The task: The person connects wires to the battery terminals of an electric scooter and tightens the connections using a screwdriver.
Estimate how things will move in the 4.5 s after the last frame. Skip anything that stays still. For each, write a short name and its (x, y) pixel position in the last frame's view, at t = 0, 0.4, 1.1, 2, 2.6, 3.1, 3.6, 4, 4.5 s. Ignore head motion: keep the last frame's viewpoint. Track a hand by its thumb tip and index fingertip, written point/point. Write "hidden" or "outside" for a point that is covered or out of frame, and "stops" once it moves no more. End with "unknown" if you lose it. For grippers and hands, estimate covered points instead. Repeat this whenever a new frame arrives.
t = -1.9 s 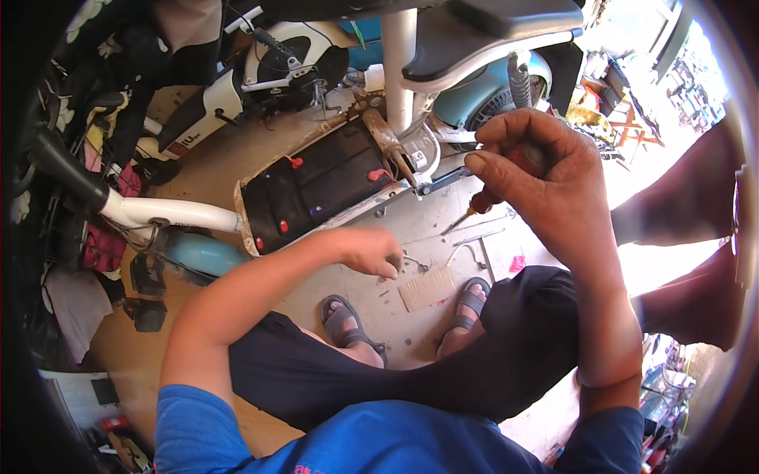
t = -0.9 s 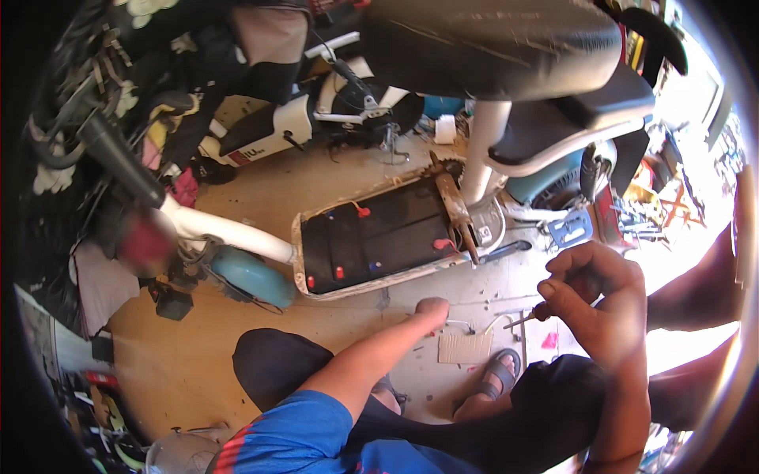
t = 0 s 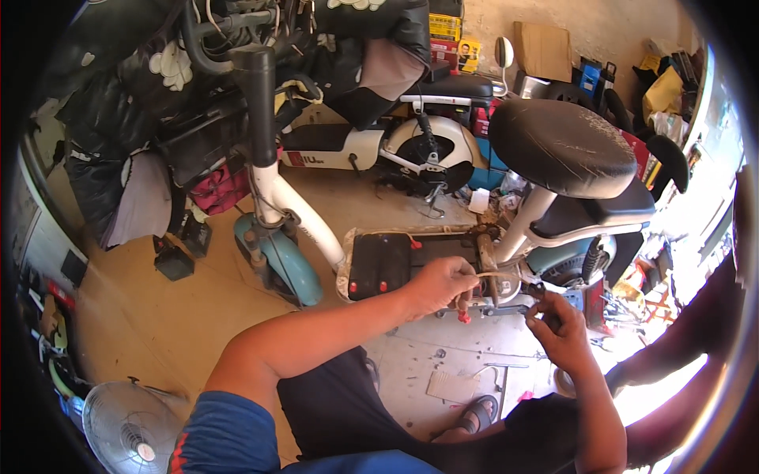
red-handled screwdriver: (548, 322) (536, 333) (537, 329) (507, 337) (529, 349) (488, 363) (486, 366) (487, 366) (540, 343)
short white wire with red terminal cap: (484, 275) (476, 297) (486, 276) (451, 297) (431, 310) (525, 231) (493, 258) (463, 281) (421, 311)
left hand: (476, 282)/(474, 285) (470, 312)/(466, 319) (456, 299)/(458, 302) (434, 321)/(437, 298) (457, 303)/(459, 307) (461, 306)/(463, 312) (470, 315)/(473, 312) (474, 322)/(474, 324) (476, 295)/(470, 303)
right hand: (531, 321)/(534, 300) (520, 295)/(525, 287) (532, 279)/(540, 272) (502, 279)/(502, 284) (496, 336)/(494, 337) (486, 352)/(486, 348) (486, 351)/(484, 351) (489, 355)/(490, 354) (516, 322)/(518, 319)

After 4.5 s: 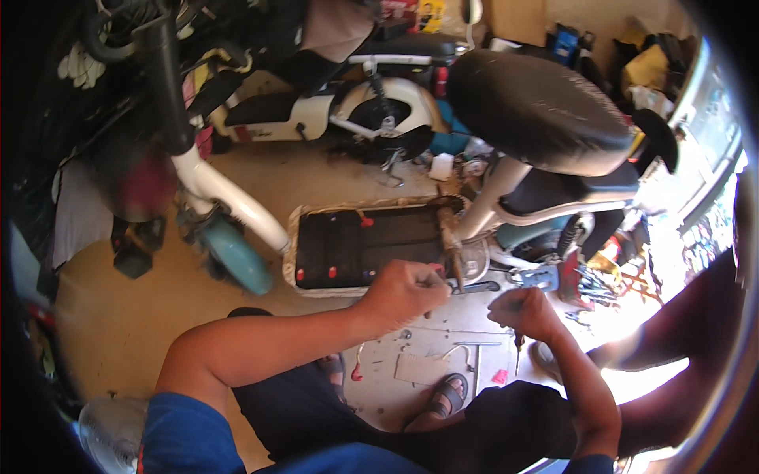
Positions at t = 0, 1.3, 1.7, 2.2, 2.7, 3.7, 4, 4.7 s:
red-handled screwdriver: (519, 338) (494, 342) (496, 338) (491, 334) (490, 336) (544, 312) (545, 312) (528, 295)
short white wire with red terminal cap: (362, 346) (383, 343) (388, 345) (386, 343) (390, 344) (389, 338) (393, 338) (383, 335)
small terminal screw: hidden (468, 287) (468, 287) (463, 284) (467, 283) (458, 280) (460, 282) (449, 276)
left hand: (446, 290)/(440, 298) (462, 292)/(466, 284) (460, 295)/(467, 285) (458, 293)/(464, 282) (457, 290)/(463, 281) (450, 289)/(456, 279) (452, 291)/(455, 279) (442, 283)/(448, 275)
right hand: (494, 315)/(495, 310) (472, 302)/(477, 292) (471, 299)/(477, 291) (470, 297)/(470, 288) (475, 291)/(475, 284) (610, 302)/(616, 288) (612, 300)/(615, 286) (561, 282)/(570, 265)

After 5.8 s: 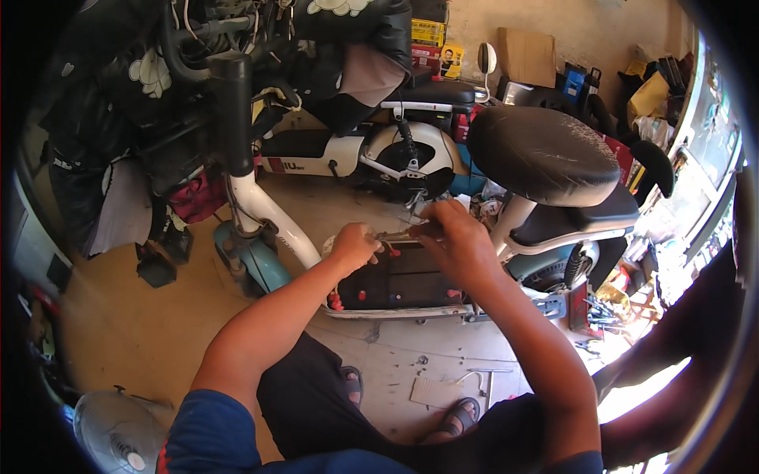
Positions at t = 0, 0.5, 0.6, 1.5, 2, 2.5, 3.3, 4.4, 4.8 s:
red-handled screwdriver: (421, 230) (382, 232) (381, 232) (364, 227) (356, 211) (357, 210) (356, 213) (357, 216) (353, 223)
short white wire with red terminal cap: (336, 287) (330, 287) (330, 287) (332, 285) (340, 279) (348, 277) (346, 280) (358, 268) (355, 265)
left hand: (378, 243)/(376, 240) (356, 252)/(357, 251) (359, 251)/(357, 253) (353, 252)/(352, 252) (360, 253)/(357, 256) (364, 254)/(359, 256) (365, 255)/(361, 257) (360, 260)/(356, 260) (360, 261)/(351, 260)
right hand: (425, 233)/(430, 219) (387, 231)/(384, 219) (381, 230)/(382, 217) (366, 222)/(359, 199) (352, 210)/(344, 181) (347, 207)/(348, 178) (348, 209)/(352, 186) (345, 207)/(347, 182) (342, 210)/(346, 191)

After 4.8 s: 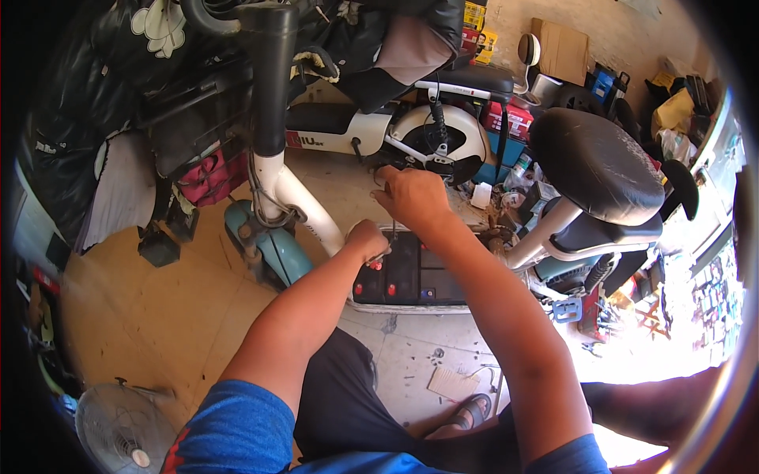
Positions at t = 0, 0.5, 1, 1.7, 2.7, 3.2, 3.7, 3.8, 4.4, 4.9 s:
right hand: (381, 197)/(388, 177) (385, 200)/(389, 169) (385, 195)/(395, 176) (384, 190)/(395, 180) (389, 191)/(391, 175) (393, 188)/(395, 169) (393, 195)/(398, 173) (394, 191)/(401, 169) (393, 188)/(402, 177) (387, 201)/(394, 183)

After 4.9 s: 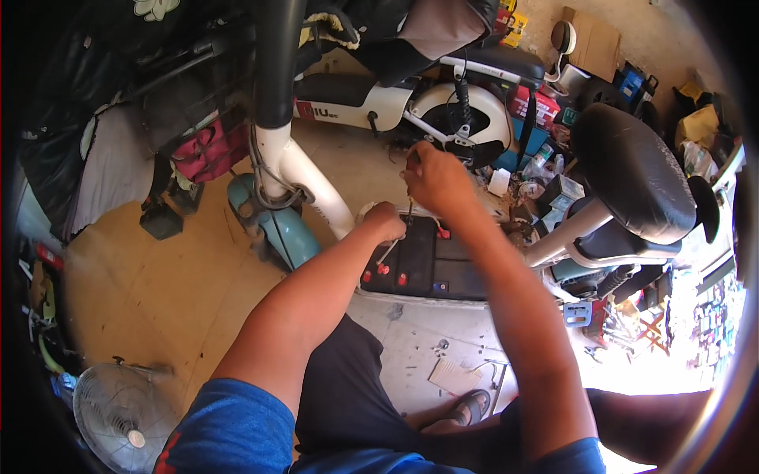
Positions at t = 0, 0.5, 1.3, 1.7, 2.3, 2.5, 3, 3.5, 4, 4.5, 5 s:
red-handled screwdriver: (410, 192) (415, 188) (435, 162) (551, 344) (613, 378) (624, 369) (625, 346) (610, 343) (601, 313) (579, 321) (578, 321)
left hand: (400, 235)/(393, 234) (401, 236)/(396, 235) (401, 234)/(392, 236) (390, 228)/(382, 228) (442, 362)/(444, 361) (454, 351)/(456, 351) (474, 349)/(478, 349) (478, 362)/(481, 358) (530, 272)/(528, 278) (491, 245)/(503, 249) (494, 250)/(504, 250)
right hand: (400, 183)/(408, 164) (387, 158)/(400, 171) (409, 109)/(420, 136) (510, 348)/(530, 353) (646, 379)/(617, 374) (635, 369)/(622, 365) (619, 373)/(625, 358) (627, 343)/(614, 344) (620, 342)/(629, 327) (597, 349)/(611, 338) (591, 349)/(604, 341)

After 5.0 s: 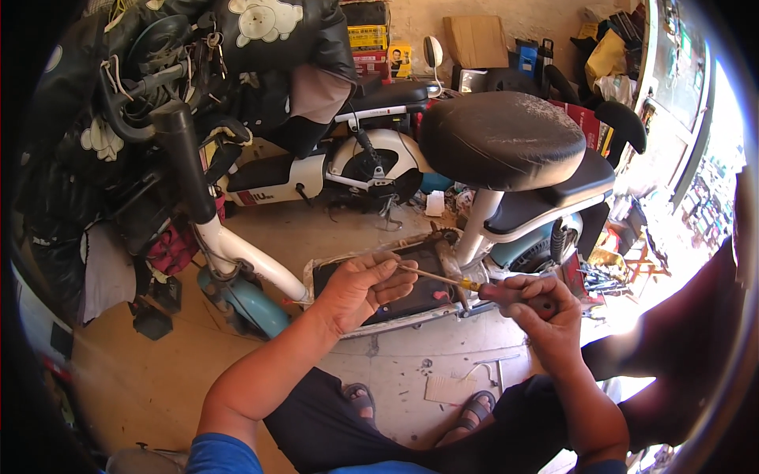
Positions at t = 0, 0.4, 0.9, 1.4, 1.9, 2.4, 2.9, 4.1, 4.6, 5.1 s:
red-handled screwdriver: (484, 289) (474, 284) (491, 287) (485, 296) (484, 301) (489, 301) (489, 303) (485, 305) (487, 305) (478, 308)
small terminal screw: (398, 265) (391, 258) (402, 264) (404, 280) (405, 287) (414, 287) (413, 291) (411, 294) (413, 294) (408, 300)
left hand: (388, 260)/(400, 257) (382, 253)/(398, 254) (309, 307)/(307, 310) (291, 303)/(292, 301) (313, 320)/(311, 316) (317, 316)/(309, 305) (342, 317)/(332, 317) (315, 322)/(318, 314) (318, 325)/(320, 320) (315, 316)/(318, 311)
right hand: (512, 309)/(523, 296) (503, 299)/(510, 285) (525, 298)/(530, 284) (517, 306)/(523, 292) (513, 306)/(520, 293) (518, 307)/(525, 294) (518, 308)/(525, 295) (514, 308)/(520, 297) (514, 308)/(521, 298) (504, 313)/(509, 302)

